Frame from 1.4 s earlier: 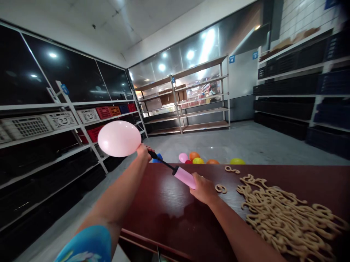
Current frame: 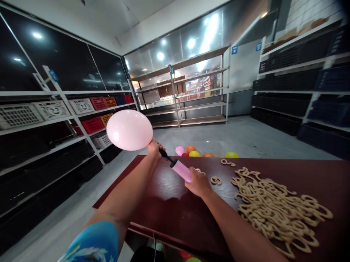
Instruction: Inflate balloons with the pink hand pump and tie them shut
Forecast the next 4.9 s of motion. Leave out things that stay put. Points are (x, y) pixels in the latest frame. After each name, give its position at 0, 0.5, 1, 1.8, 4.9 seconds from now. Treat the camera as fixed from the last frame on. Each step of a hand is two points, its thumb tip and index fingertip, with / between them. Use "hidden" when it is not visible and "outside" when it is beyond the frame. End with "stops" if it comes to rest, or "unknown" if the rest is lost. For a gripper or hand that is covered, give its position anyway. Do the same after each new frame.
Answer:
pink balloon: (130, 130) (109, 129) (134, 140) (126, 131) (158, 158)
pink hand pump: (179, 168) (178, 168) (178, 170) (179, 170) (231, 197)
left hand: (156, 138)/(155, 144) (141, 134)/(139, 138) (158, 146)/(156, 150) (151, 140)/(149, 143) (175, 184)/(171, 188)
right hand: (189, 181)/(190, 174) (191, 179)/(189, 173) (190, 181)/(189, 176) (191, 181)/(189, 175) (210, 188)/(211, 178)

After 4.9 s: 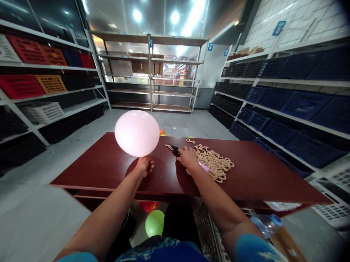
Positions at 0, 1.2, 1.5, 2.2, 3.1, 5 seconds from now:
pink balloon: (137, 133) (177, 142) (150, 138) (148, 139) (152, 141) (148, 139)
pink hand pump: (191, 160) (182, 171) stops
beige S-shaped clip: hidden hidden hidden (203, 150) (163, 160) hidden
left hand: (152, 155)/(148, 158) (162, 165)/(161, 172) (154, 162)/(153, 168) (152, 160)/(153, 163) (156, 160)/(158, 163) (141, 168)/(136, 172)
right hand: (178, 156)/(179, 150) (162, 162)/(159, 164) (153, 170)/(154, 165) (202, 154)/(204, 153) (165, 155)/(163, 154) unknown

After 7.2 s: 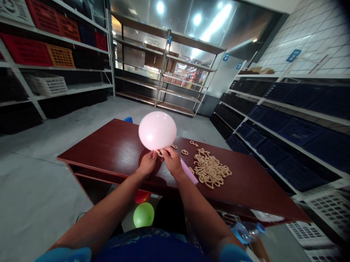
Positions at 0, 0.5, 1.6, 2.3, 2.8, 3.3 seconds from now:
pink balloon: (157, 131) (154, 132) (147, 139) (155, 123) (171, 116) hidden
beige S-shaped clip: (159, 153) (158, 155) (165, 154) (173, 133) (164, 130) hidden
right hand: (162, 151)/(160, 152) (158, 154)/(158, 154) (169, 148)/(167, 150) (177, 129)/(177, 129) (181, 145)/(189, 137) (191, 152)/(208, 129)

